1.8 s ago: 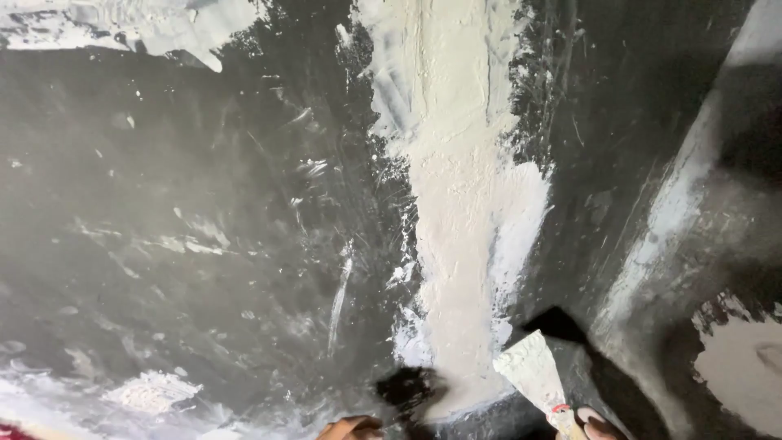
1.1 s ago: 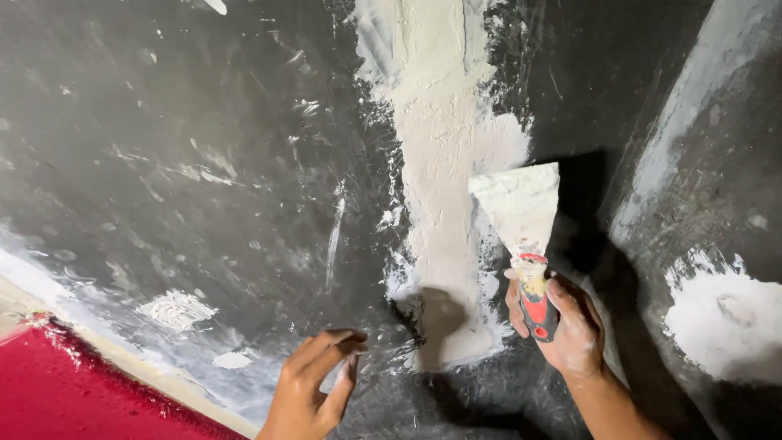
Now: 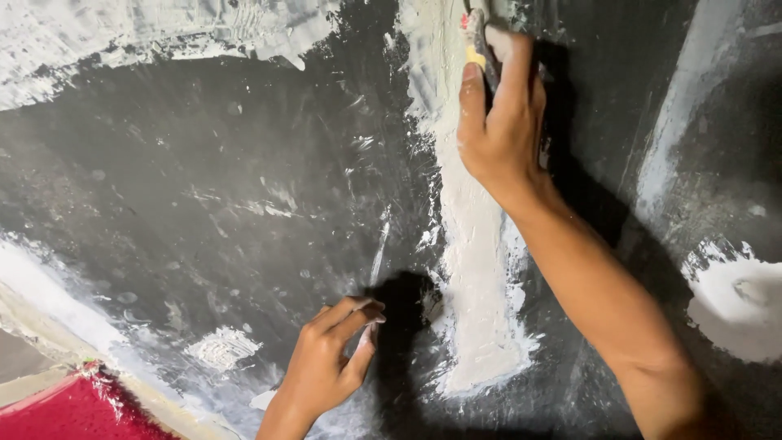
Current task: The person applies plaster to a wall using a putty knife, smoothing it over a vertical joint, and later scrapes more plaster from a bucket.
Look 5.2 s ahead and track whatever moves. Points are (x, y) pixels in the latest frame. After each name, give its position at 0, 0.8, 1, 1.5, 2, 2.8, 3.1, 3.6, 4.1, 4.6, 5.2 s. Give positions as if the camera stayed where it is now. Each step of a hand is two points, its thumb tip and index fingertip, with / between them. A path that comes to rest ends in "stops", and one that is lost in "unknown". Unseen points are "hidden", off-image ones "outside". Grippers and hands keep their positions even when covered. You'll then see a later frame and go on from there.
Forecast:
putty knife with red and black handle: (477, 31) (453, 57) (465, 74) (448, 56) (471, 60) (479, 36) (452, 45) (494, 82) (568, 26) (569, 61) (505, 142)
left hand: (366, 337)/(378, 315) (369, 327)/(379, 308) (374, 335)/(386, 316) (348, 250)/(356, 226) (338, 166)/(350, 133) (327, 165)/(334, 142) (330, 164)/(333, 139) (327, 160)/(327, 142) (321, 161)/(321, 144) stops
right hand: (475, 68)/(487, 45) (450, 103)/(466, 64) (469, 125)/(484, 87) (445, 106)/(460, 72) (468, 115)/(488, 78) (468, 81)/(492, 48) (448, 97)/(460, 64) (503, 121)/(522, 94) (574, 35)/(577, 8) (569, 96)/(590, 74) (514, 179)/(521, 160)

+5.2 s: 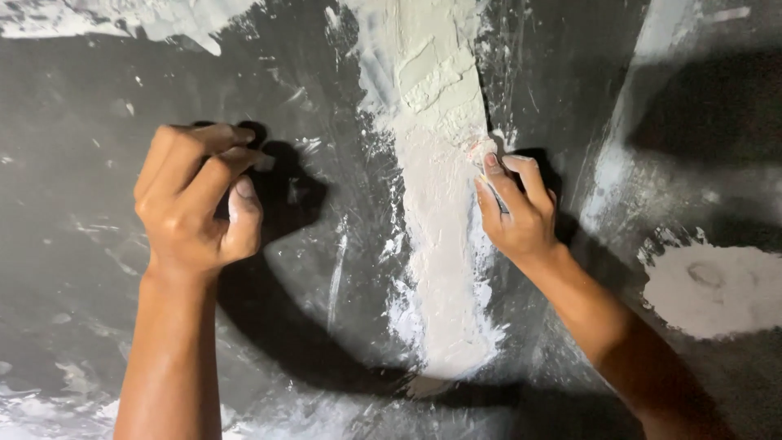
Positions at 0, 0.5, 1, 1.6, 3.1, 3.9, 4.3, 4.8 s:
putty knife with red and black handle: (470, 137) (528, 111) (504, 170) (498, 134) (483, 121) (460, 127) (498, 190) (462, 149)
right hand: (481, 178)/(489, 157) (535, 164)/(552, 130) (523, 214)/(523, 174) (516, 187)/(516, 150) (496, 159)/(509, 134) (461, 178)/(472, 148) (505, 236)/(519, 209) (459, 198)/(471, 166)

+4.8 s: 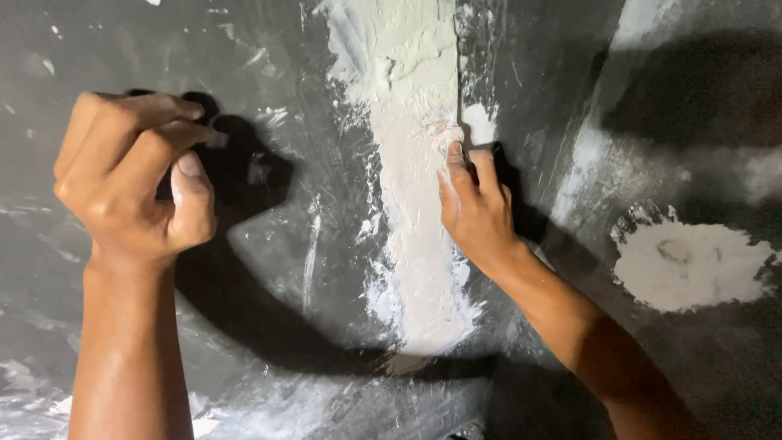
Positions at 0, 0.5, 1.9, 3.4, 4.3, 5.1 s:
putty knife with red and black handle: (442, 125) (496, 160) (525, 6) outside (373, 16) outside
right hand: (440, 177)/(452, 143) (512, 212)/(521, 179) (532, 63)/(549, 31) (381, 73)/(399, 13) (375, 93)/(380, 47) (379, 81)/(400, 20)

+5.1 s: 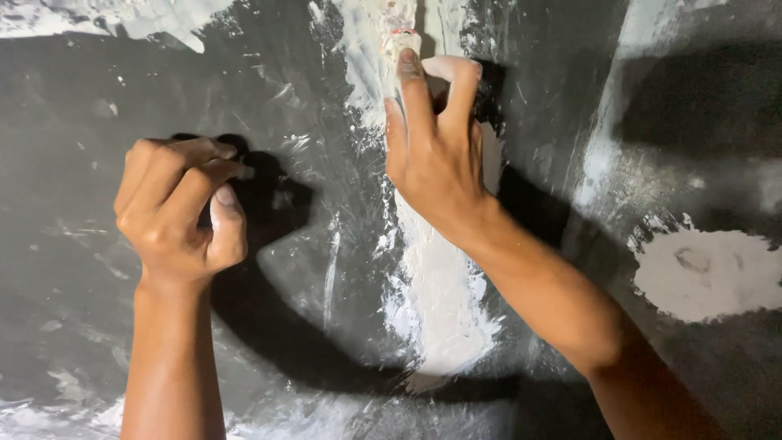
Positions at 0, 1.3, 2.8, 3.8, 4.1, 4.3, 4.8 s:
putty knife with red and black handle: (398, 34) (412, 124) (408, 119) outside (399, 58) (426, 84) (450, 63)
left hand: (235, 176)/(232, 171) (233, 178)/(233, 174) (233, 191)/(229, 188) (231, 198)/(228, 193) stops
right hand: (391, 109)/(408, 55) (424, 185)/(430, 146) (432, 178)/(424, 131) (393, 76)/(402, 24) (400, 128)/(400, 88) (436, 153)/(440, 113) (425, 44)/(420, 18)

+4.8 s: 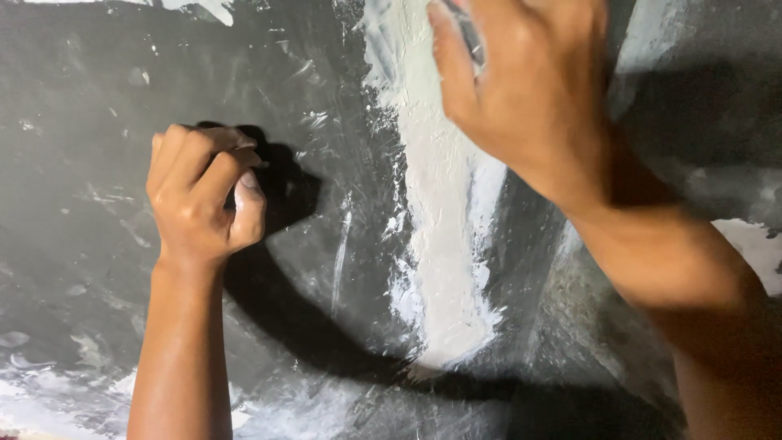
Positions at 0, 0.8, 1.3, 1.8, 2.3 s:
putty knife with red and black handle: (467, 34) (479, 59) outside (525, 5) outside
right hand: (443, 16)/outside (498, 122)/(509, 76) (470, 7)/outside (518, 37)/outside (470, 25)/outside

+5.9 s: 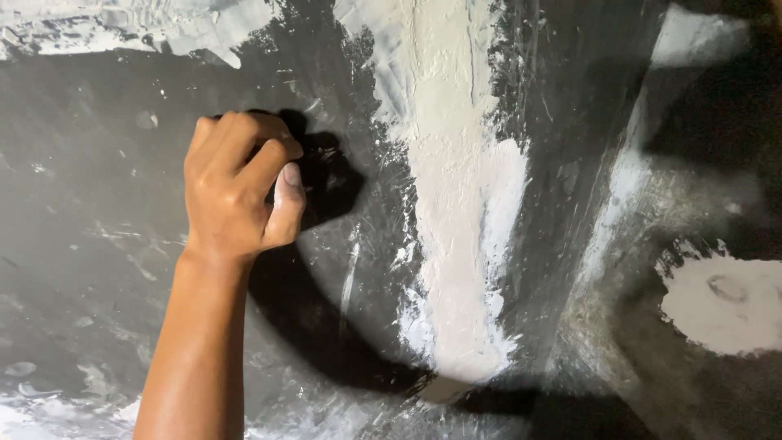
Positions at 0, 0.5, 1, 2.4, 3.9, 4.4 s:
putty knife with red and black handle: hidden hidden (708, 8) (513, 102) (543, 34) (555, 96)
left hand: (299, 164)/(291, 159) (293, 166)/(287, 166) (296, 163)/(287, 166) (289, 161)/(279, 173) (265, 162)/(270, 168) (263, 164)/(269, 171)

